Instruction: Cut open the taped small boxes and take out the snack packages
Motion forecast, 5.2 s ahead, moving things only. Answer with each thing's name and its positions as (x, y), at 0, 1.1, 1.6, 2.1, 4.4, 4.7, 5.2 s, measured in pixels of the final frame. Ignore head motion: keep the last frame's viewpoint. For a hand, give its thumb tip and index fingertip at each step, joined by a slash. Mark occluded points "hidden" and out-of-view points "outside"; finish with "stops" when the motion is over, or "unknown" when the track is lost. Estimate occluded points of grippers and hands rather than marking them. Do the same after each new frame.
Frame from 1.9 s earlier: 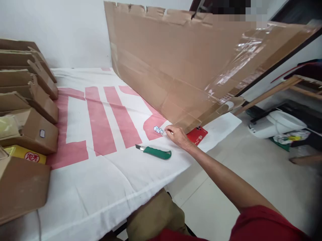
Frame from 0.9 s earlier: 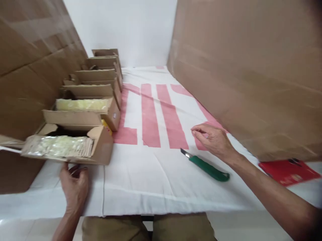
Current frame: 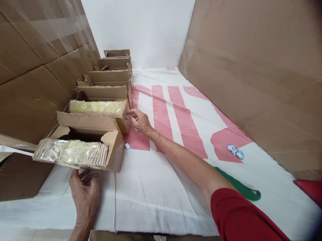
green utility knife: (237, 185) (237, 185) (237, 185) (237, 185) (237, 185) (237, 185) (225, 180)
small taped cardboard box: (21, 175) hidden hidden hidden outside (141, 209) (174, 173)
small white label sticker: (127, 146) (167, 146) hidden hidden hidden hidden hidden
right hand: (132, 117)/(126, 113) (176, 146)/(170, 147) (248, 162)/(242, 165) (262, 164)/(244, 157) outside/(71, 200) (179, 235)/(173, 189) (224, 192)/(217, 176)

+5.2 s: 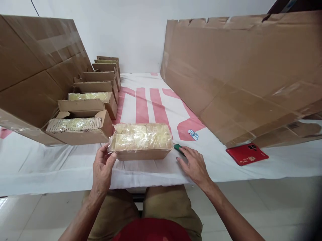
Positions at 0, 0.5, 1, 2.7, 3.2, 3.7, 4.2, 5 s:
green utility knife: (180, 149) (194, 147) (150, 128) (144, 130) (160, 130) (173, 145) (186, 159) (185, 163)
left hand: (115, 151)/(110, 144) (119, 143)/(115, 139) (117, 138)/(116, 140) (116, 141)/(115, 143) (115, 140)/(114, 143) (116, 140)/(113, 143) (118, 143)/(114, 139) (112, 163)/(112, 160)
right hand: (177, 156)/(176, 148) (197, 152)/(192, 147) (153, 129)/(148, 130) (157, 128)/(161, 133) (173, 128)/(175, 132) unknown

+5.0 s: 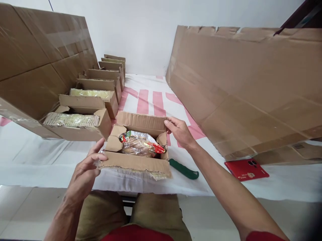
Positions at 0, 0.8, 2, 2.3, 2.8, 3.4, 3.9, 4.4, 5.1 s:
small taped cardboard box: (138, 149) (140, 147) (138, 142) (137, 141) (137, 125) (139, 122) (140, 119) stops
red and clear snack package: (141, 145) (134, 141) (92, 161) outside (36, 156) (97, 133) (77, 75) hidden (54, 132)
left hand: (103, 164)/(104, 161) (117, 154)/(121, 151) (54, 170)/(67, 138) outside (11, 173)/(13, 158) (61, 146)/(74, 129) (5, 128)/outside unknown
right hand: (164, 121)/(160, 124) (143, 148)/(148, 147) (171, 109)/(153, 114) (168, 133)/(168, 131) (158, 122)/(158, 124) (135, 161)/(135, 119) (139, 107)/(148, 95) unknown

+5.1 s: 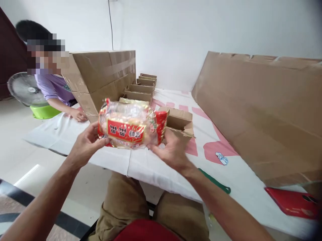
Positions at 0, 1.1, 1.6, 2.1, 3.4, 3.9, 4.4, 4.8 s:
small taped cardboard box: (177, 127) (177, 127) (177, 127) (177, 127) (174, 129) (182, 130) (119, 160) (104, 150)
red and clear snack package: (132, 125) (118, 137) (120, 132) stops
left hand: (112, 138)/(109, 125) (109, 143)/(102, 136) (110, 147)/(97, 138) (138, 155)/(137, 141) (160, 122)/(152, 118) (165, 122)/(160, 120) (100, 168)/(91, 160) (87, 153)/(83, 152)
right hand: (148, 143)/(151, 131) (129, 149)/(131, 145) unknown

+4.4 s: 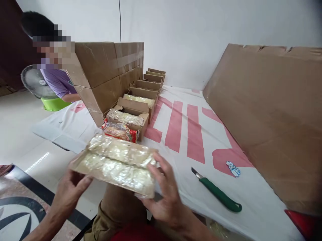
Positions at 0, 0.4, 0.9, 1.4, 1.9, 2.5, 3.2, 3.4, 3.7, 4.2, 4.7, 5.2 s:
green utility knife: (217, 192) (217, 192) (217, 192) (217, 192) (217, 192) (217, 192) (217, 192) (217, 192) (217, 192) (217, 192) (214, 191) (235, 195)
small taped cardboard box: (117, 164) (103, 150) (105, 152) (108, 151) (111, 145) (117, 138) (119, 133) (119, 134) stops
left hand: (96, 172)/(89, 160) (86, 152)/(83, 150) (92, 161)/(84, 154) (98, 158)/(90, 153) (103, 152)/(94, 148) (108, 144)/(100, 140) (111, 139)/(103, 135) (109, 141)/(101, 136) (109, 142)/(100, 134) (124, 178)/(118, 161) (137, 195)/(140, 180) (138, 194)/(142, 180)
right hand: (141, 191)/(149, 164) (117, 169)/(121, 149) (120, 172)/(127, 151) (123, 172)/(131, 151) (125, 165)/(133, 145) (129, 156)/(137, 136) (131, 149)/(139, 130) (130, 151)/(138, 132) (129, 153)/(140, 131) (167, 182)/(170, 169) (226, 205)/(217, 195) (245, 209)/(240, 199)

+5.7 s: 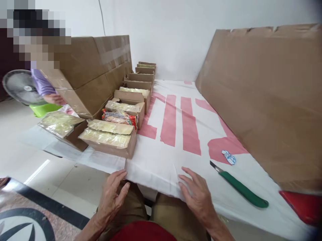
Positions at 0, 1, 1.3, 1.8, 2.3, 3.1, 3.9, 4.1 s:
small taped cardboard box: (63, 129) (73, 127) (58, 132) outside (119, 216) (171, 160) (176, 156) (173, 155)
left hand: (125, 183)/(127, 173) (47, 119)/(47, 121) (38, 130)/(38, 131) unknown
right hand: (184, 181)/(180, 177) (80, 171)/(82, 147) (76, 159)/(80, 137) (46, 225)/(57, 183) (172, 236)/(178, 200) (186, 186)/(195, 171) (189, 183)/(195, 175) (193, 182)/(199, 175)

